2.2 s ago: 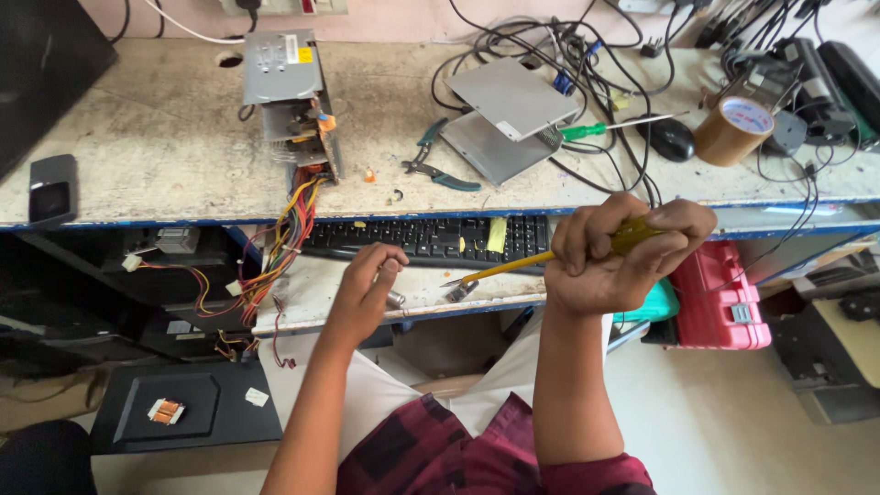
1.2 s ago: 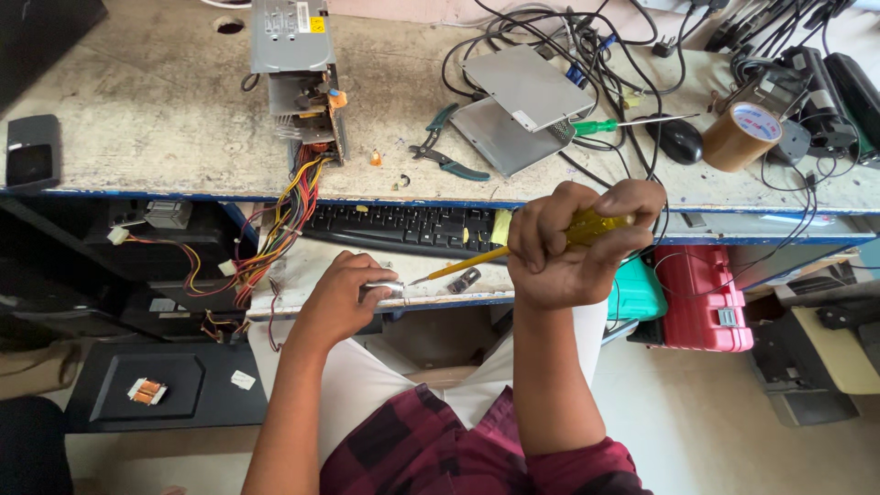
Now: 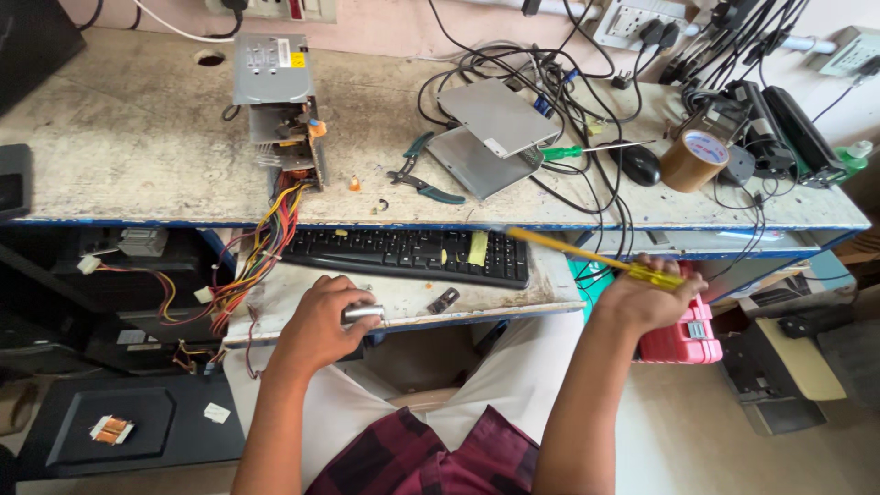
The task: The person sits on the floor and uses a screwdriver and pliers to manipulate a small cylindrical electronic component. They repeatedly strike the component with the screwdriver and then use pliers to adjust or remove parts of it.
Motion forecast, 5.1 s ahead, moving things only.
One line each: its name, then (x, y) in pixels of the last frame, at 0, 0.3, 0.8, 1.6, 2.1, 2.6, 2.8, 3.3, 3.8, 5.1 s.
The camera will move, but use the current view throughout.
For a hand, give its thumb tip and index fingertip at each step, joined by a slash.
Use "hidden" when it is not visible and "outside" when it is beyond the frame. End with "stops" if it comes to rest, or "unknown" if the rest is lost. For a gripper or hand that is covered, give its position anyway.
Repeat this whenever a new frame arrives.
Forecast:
yellow screwdriver: (591, 254) (622, 248) (589, 257) (541, 231) stops
teal-handled cutting pliers: (417, 176) (417, 176) (417, 176) (417, 176) (411, 246) (411, 278) (407, 283) (430, 300) (433, 269) (401, 281)
small silver cylindrical capacitor: (364, 312) (367, 310) (363, 295) (345, 278) (347, 277) (385, 289) (391, 298) (402, 333) (383, 303) (383, 312)
left hand: (375, 323)/(371, 304) (378, 318)/(372, 303) (371, 305)/(366, 286) (355, 287)/(340, 270) (370, 284)/(351, 250) (380, 291)/(408, 263) (386, 301)/(409, 279) (403, 327)/(420, 300) (407, 297)/(389, 304) (399, 312)/(386, 307)
right hand: (708, 285)/(684, 272) (731, 310)/(713, 295) (617, 295)/(636, 305) (413, 235)/(435, 191) (445, 286)/(444, 282) (433, 316)/(441, 278) (482, 299)/(447, 247) (495, 258)/(433, 238) (498, 255)/(439, 195) (446, 251)/(381, 248)

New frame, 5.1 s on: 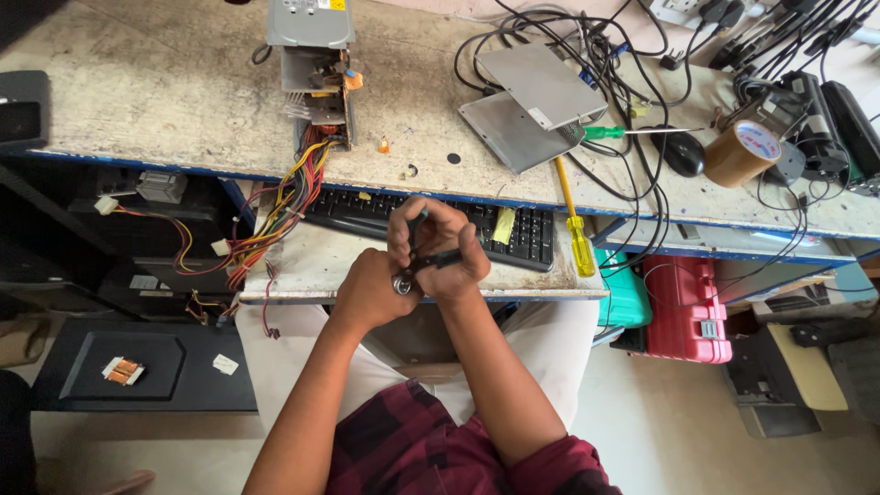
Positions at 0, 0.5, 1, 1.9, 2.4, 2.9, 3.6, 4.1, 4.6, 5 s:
teal-handled cutting pliers: (422, 254) (430, 255) (440, 255) (456, 253) (459, 249) (435, 253) (435, 245) (449, 248) (479, 238) (444, 247)
left hand: (418, 285)/(405, 279) (420, 288)/(410, 284) (424, 288)/(419, 271) (416, 269)/(409, 273) (420, 276)/(406, 284) (420, 277)/(409, 281) (423, 270)/(409, 269) stops
right hand: (481, 228)/(411, 218) (487, 218)/(425, 225) (503, 220)/(438, 217) (521, 218)/(471, 205) (540, 225)/(467, 182) (501, 231)/(418, 196) (494, 206)/(440, 197) (516, 216)/(471, 208) (564, 222)/(489, 176) (517, 225)/(438, 190)

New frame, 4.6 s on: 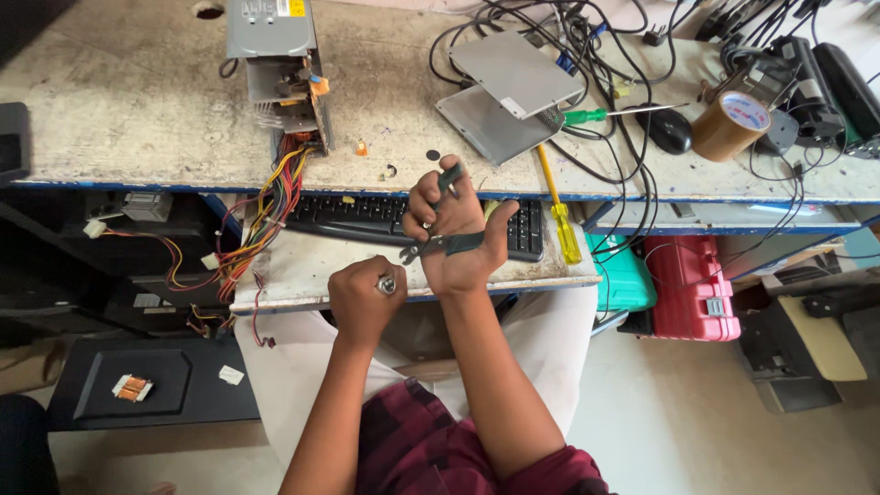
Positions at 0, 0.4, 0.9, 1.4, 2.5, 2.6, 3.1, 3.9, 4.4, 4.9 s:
teal-handled cutting pliers: (441, 230) (410, 241) (399, 241) (422, 244) (422, 234) (423, 235) (435, 235) (443, 220) (451, 214) (467, 228)
small silver cylindrical capacitor: (386, 283) (382, 279) (385, 276) (391, 272) (398, 273) (397, 272) (394, 267) (384, 254) (389, 247) (395, 251)
left hand: (394, 264)/(386, 279) (397, 265)/(387, 270) (396, 267)/(392, 258) (390, 253)/(385, 264) (407, 269)/(395, 266) (404, 268)/(395, 262) (408, 271)/(394, 264) (392, 261)/(376, 226) (407, 247)/(388, 205) (414, 259)/(394, 229)
right hand: (523, 207)/(448, 166) (479, 213)/(403, 185) (450, 221)/(379, 200) (483, 218)/(445, 205) (483, 205)/(416, 185) (482, 206)/(422, 189) (501, 202)/(450, 188) (480, 202)/(443, 149) (418, 227)/(413, 212) (416, 252)/(425, 238)

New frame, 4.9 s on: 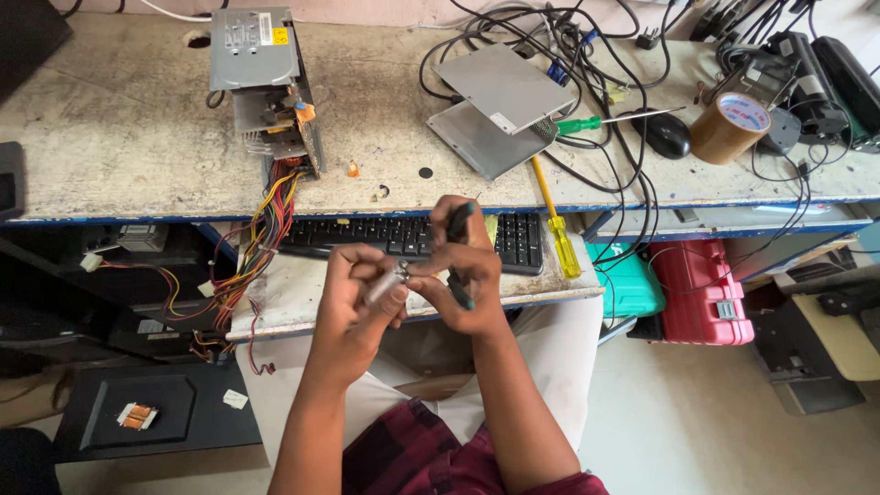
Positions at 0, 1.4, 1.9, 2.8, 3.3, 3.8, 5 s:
teal-handled cutting pliers: (458, 258) (493, 288) (493, 295) (485, 269) (486, 268) (473, 274) (471, 284)
small silver cylindrical capacitor: (385, 285) (413, 319) (417, 331) (440, 317) (416, 311) (409, 311) (430, 337)
left hand: (405, 292)/(384, 260) (403, 285)/(419, 304) (401, 289)/(416, 320) (446, 319)/(428, 304) (391, 288)/(411, 302) (388, 289)/(407, 301) (439, 346)/(433, 337)
right hand: (406, 286)/(414, 272) (608, 276)/(542, 217) (611, 292)/(534, 223) (556, 215)/(492, 207) (588, 241)/(495, 175) (579, 259)/(489, 181) (559, 250)/(457, 228)

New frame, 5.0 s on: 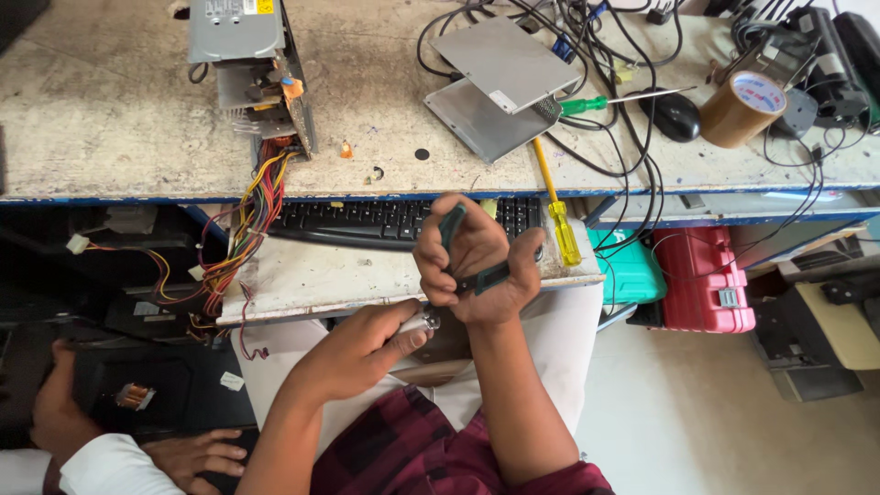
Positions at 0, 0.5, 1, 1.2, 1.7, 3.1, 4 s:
teal-handled cutting pliers: (459, 269) (451, 239) (478, 233) (496, 218) (505, 117) (495, 59) (491, 71)
small silver cylindrical capacitor: (418, 325) (421, 288) (435, 271) (450, 261) (452, 159) (442, 110) (447, 115)
left hand: (426, 334)/(422, 325) (431, 295)/(416, 290) (431, 279)/(427, 262) (458, 268)/(450, 257) (457, 164)/(454, 160) (444, 111)/(441, 112) (450, 124)/(437, 117)
right hand: (553, 234)/(445, 210) (525, 177)/(439, 172) (562, 200)/(492, 163) (593, 192)/(502, 130) (601, 96)/(525, 39) (557, 27)/(527, 0) (557, 40)/(520, 24)

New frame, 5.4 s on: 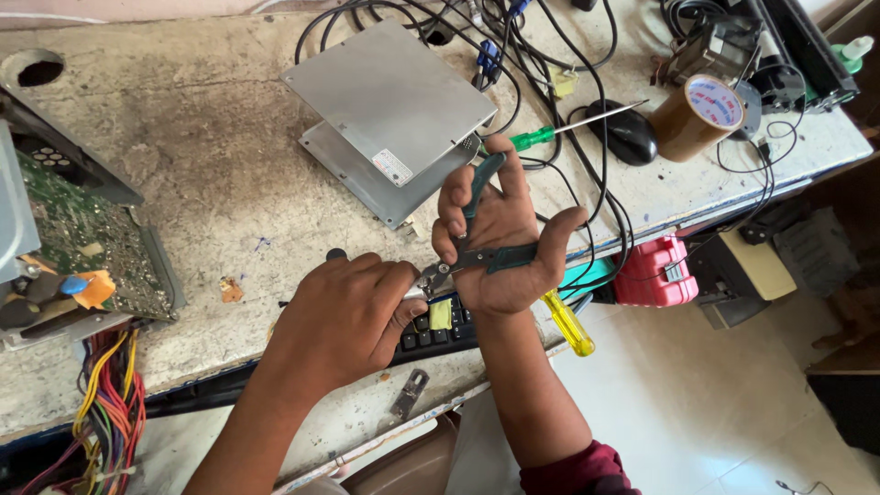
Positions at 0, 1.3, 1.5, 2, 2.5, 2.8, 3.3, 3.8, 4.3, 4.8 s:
teal-handled cutting pliers: (473, 245) (487, 234) (478, 238) (476, 247) (489, 236) (493, 235) (490, 240) (486, 239) (487, 242) (483, 245)
small silver cylindrical capacitor: (413, 292) (425, 280) (419, 286) (413, 297) (430, 286) (439, 282) (430, 284) (418, 284) (415, 293) (416, 300)
left hand: (422, 310)/(402, 293) (438, 296)/(420, 273) (434, 303)/(414, 282) (424, 311)/(413, 297) (436, 297)/(415, 286) (437, 286)/(420, 270) (448, 299)/(429, 272) (440, 298)/(424, 279) (439, 305)/(418, 300) (439, 312)/(418, 308)
right hand: (596, 211)/(496, 146) (596, 199)/(502, 140) (591, 197)/(492, 139) (577, 198)/(489, 160) (582, 192)/(510, 154) (590, 193)/(516, 161) (602, 210)/(510, 145) (603, 207)/(505, 141) (606, 212)/(508, 142) (601, 210)/(502, 151)

